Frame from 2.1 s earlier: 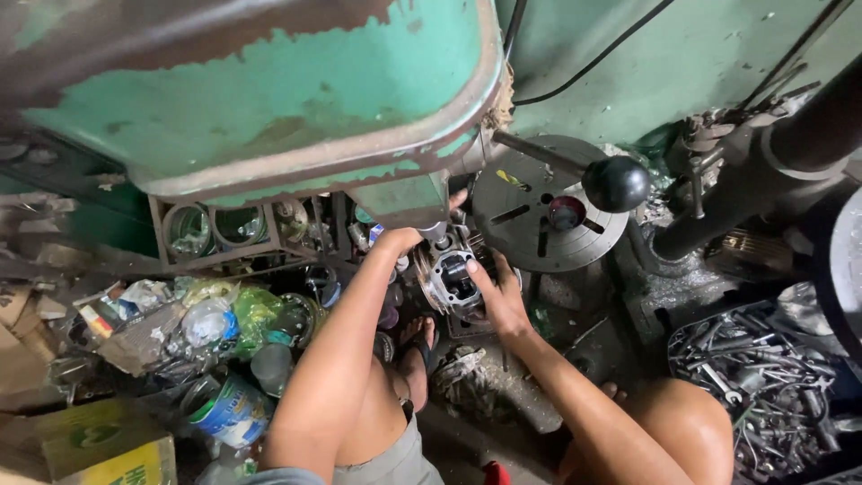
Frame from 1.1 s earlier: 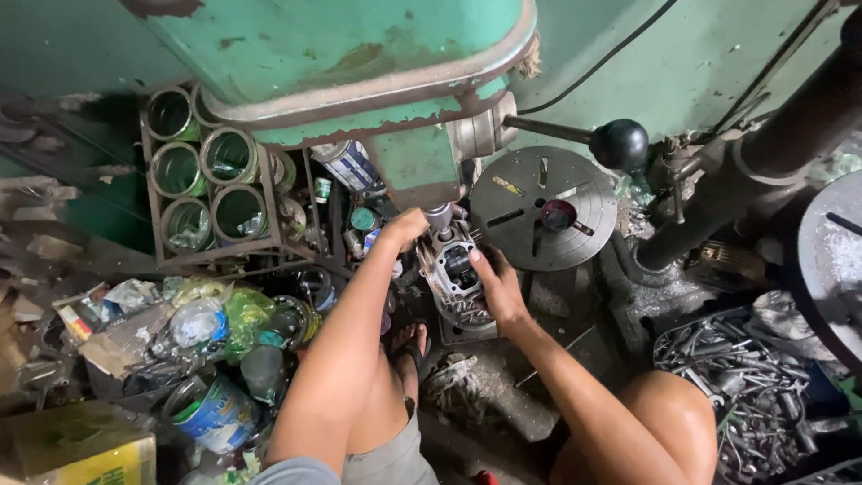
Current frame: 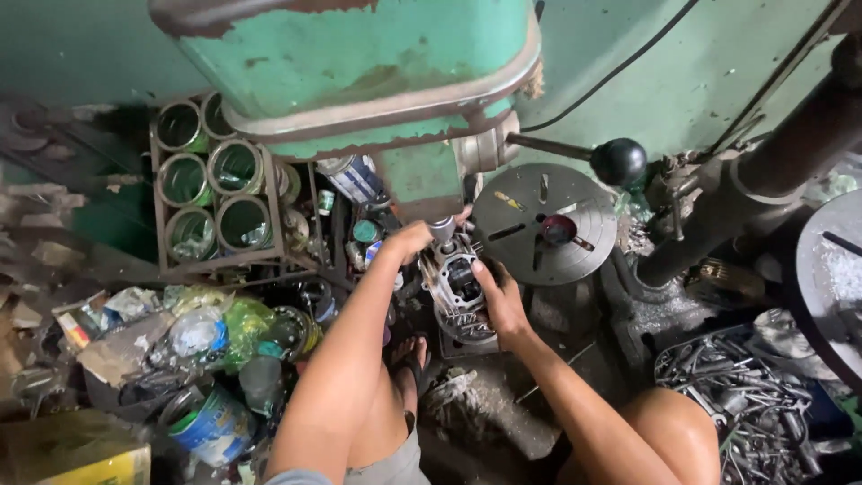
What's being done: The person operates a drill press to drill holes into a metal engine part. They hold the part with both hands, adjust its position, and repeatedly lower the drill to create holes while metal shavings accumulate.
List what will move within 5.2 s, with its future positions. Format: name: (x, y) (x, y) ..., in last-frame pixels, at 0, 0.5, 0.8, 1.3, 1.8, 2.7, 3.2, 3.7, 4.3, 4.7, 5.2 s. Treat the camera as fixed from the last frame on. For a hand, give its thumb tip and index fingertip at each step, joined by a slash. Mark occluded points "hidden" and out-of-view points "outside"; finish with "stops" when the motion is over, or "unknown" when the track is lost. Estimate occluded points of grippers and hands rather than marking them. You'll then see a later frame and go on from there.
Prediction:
left hand: (469, 217)/(456, 224) (464, 226)/(453, 223) (466, 220)/(446, 219) (478, 213)/(458, 220) (488, 211)/(449, 228) (479, 218)/(452, 216) (471, 221)/(466, 211) (439, 261)/(426, 269) (570, 247)/(563, 240) (569, 243)/(559, 236) (564, 241)/(557, 234)
right hand: (471, 259)/(481, 259) (467, 258)/(474, 258) (467, 258)/(473, 257) (470, 257)/(474, 259) (473, 254)/(478, 255) (473, 256)/(479, 258) (474, 259)/(481, 263) (481, 256)/(493, 257) stops

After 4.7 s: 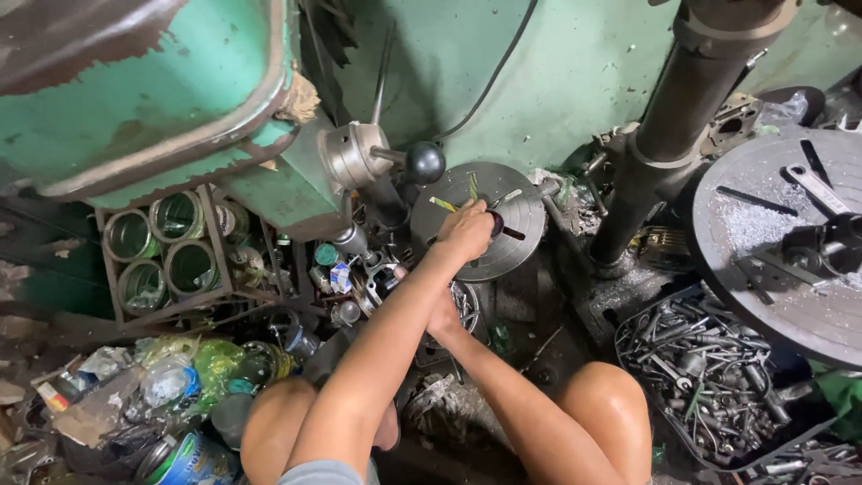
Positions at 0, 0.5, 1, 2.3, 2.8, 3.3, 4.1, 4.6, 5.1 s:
left hand: (493, 239)/(484, 234) (489, 238)/(483, 232) (472, 240)/(482, 225) (324, 240)/(344, 253) (381, 240)/(380, 237) (388, 250)/(380, 238) (384, 265)/(372, 236) (382, 278)/(383, 252) (378, 276)/(379, 260)
right hand: (400, 258)/(427, 259) (401, 260)/(429, 261) (400, 255)/(429, 258) (385, 270)/(423, 270) (392, 267)/(413, 269) stops

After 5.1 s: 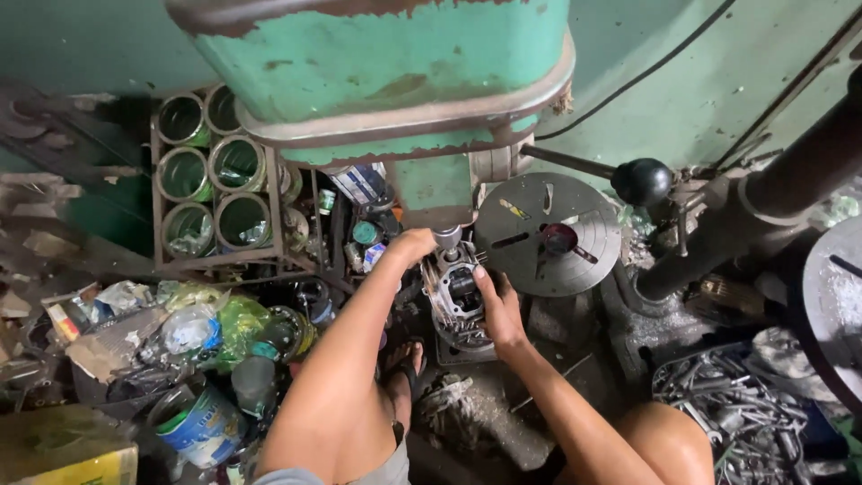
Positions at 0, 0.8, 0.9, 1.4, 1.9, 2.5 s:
silver finned engine cylinder head: (459, 292) (458, 291) (458, 295) (458, 290) (458, 291) (481, 286)
left hand: (438, 266)/(439, 250) (435, 254)/(436, 248) (438, 253)/(437, 247) (451, 243)/(441, 241) (459, 235)/(444, 237) (493, 267)/(476, 260)

